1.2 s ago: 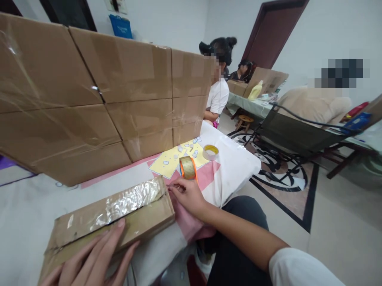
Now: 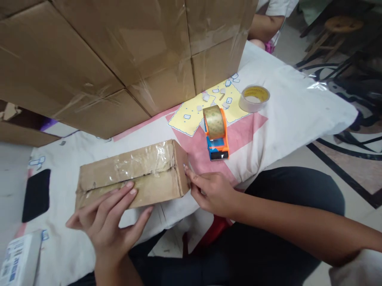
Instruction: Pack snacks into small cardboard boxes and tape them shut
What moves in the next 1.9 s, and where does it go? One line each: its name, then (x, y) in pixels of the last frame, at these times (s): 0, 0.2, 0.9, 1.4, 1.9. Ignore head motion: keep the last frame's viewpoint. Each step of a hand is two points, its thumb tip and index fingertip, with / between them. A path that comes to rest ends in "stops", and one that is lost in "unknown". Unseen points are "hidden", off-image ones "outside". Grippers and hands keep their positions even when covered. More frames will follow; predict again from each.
small taped cardboard box: (131, 178) (126, 192) (106, 198) (110, 190) (106, 195)
left hand: (147, 202)/(134, 191) (173, 216)/(144, 209) (172, 198)/(143, 221) (162, 203)/(133, 219) (164, 203)/(132, 226)
right hand: (194, 185)/(181, 168) (189, 207)/(175, 186) (169, 190)/(159, 158) (161, 194)/(155, 170) (164, 203)/(150, 166)

